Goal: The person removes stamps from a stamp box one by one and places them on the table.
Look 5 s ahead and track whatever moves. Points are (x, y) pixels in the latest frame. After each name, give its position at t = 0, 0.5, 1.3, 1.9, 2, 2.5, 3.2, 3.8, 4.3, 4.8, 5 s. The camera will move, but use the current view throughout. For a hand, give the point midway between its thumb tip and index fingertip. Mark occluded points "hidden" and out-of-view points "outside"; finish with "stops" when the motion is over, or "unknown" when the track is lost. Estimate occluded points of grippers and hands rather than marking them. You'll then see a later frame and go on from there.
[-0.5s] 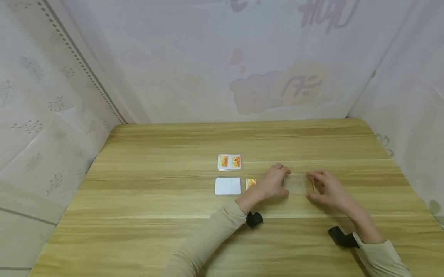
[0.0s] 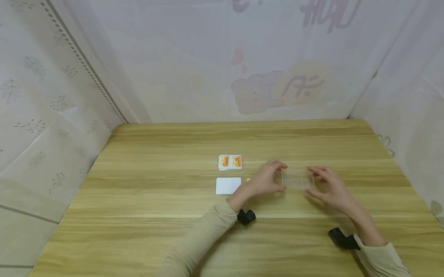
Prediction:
clear plastic box lid: (298, 178) (300, 174) (292, 171) (280, 170) (278, 170) (267, 170) (257, 170) (247, 173) (239, 175) (233, 177) (231, 178)
left hand: (282, 178) (282, 174) (274, 172) (262, 171) (260, 171) (249, 172) (239, 173) (229, 175) (221, 179) (216, 182) (214, 183)
right hand: (304, 181) (307, 178) (300, 174) (287, 172) (285, 172) (273, 172) (262, 172) (251, 174) (242, 177) (237, 179) (236, 179)

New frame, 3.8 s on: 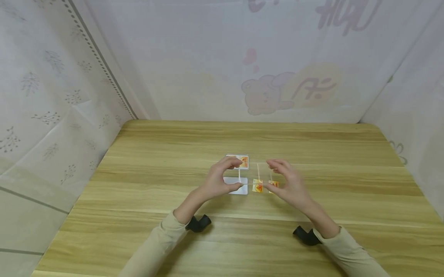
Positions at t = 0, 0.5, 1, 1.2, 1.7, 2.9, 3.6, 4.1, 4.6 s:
clear plastic box lid: (255, 173) (247, 175) (242, 177) (239, 178) (236, 181) (234, 184) stops
left hand: (237, 175) (229, 178) (223, 181) (222, 182) (220, 184) (218, 186) (219, 187) (220, 187) (217, 183)
right hand: (260, 175) (250, 177) (245, 179) (244, 180) (240, 183) (236, 186) stops

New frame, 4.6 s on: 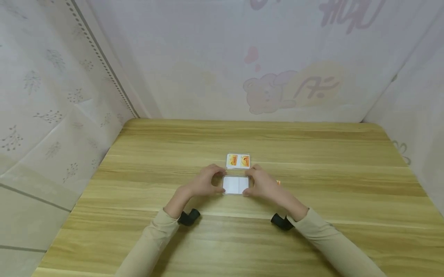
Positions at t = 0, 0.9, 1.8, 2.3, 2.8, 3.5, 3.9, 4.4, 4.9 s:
left hand: (219, 183) (217, 165) (222, 159) stops
right hand: (239, 186) (242, 167) (240, 161) (237, 161) (238, 162) (238, 162) (239, 161) (242, 160) (248, 159)

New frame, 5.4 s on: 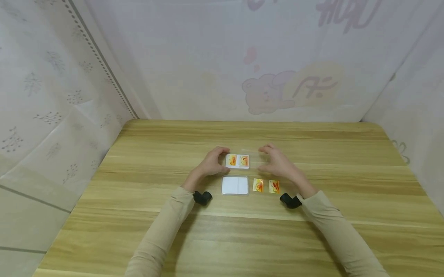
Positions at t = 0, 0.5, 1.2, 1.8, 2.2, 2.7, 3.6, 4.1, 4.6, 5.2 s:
clear plastic box lid: (252, 159) (260, 159) (269, 160) (277, 160) (283, 160) (289, 161) (295, 162) stops
right hand: (254, 160) (262, 160) (271, 160) (280, 161) (285, 161) (291, 162) (298, 163) (299, 164) (298, 163) (295, 162)

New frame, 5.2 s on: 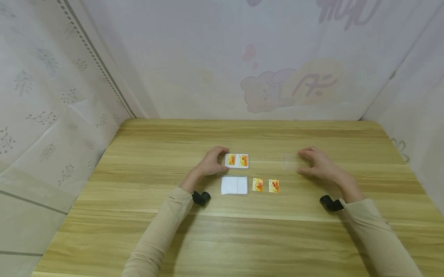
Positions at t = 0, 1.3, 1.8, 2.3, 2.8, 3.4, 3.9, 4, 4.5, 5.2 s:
right hand: (294, 162) (261, 156) (248, 156) (241, 158) (238, 159) (239, 159) (240, 159) stops

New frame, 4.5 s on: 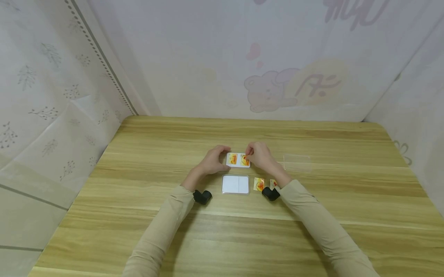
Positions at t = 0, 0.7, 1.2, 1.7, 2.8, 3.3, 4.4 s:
yellow and orange stamp: (246, 160) (247, 160) (250, 161) (255, 163) (268, 162) (273, 163) (273, 162)
right hand: (242, 157) (244, 155) (247, 156) (251, 158) (264, 157) (270, 157) (273, 157)

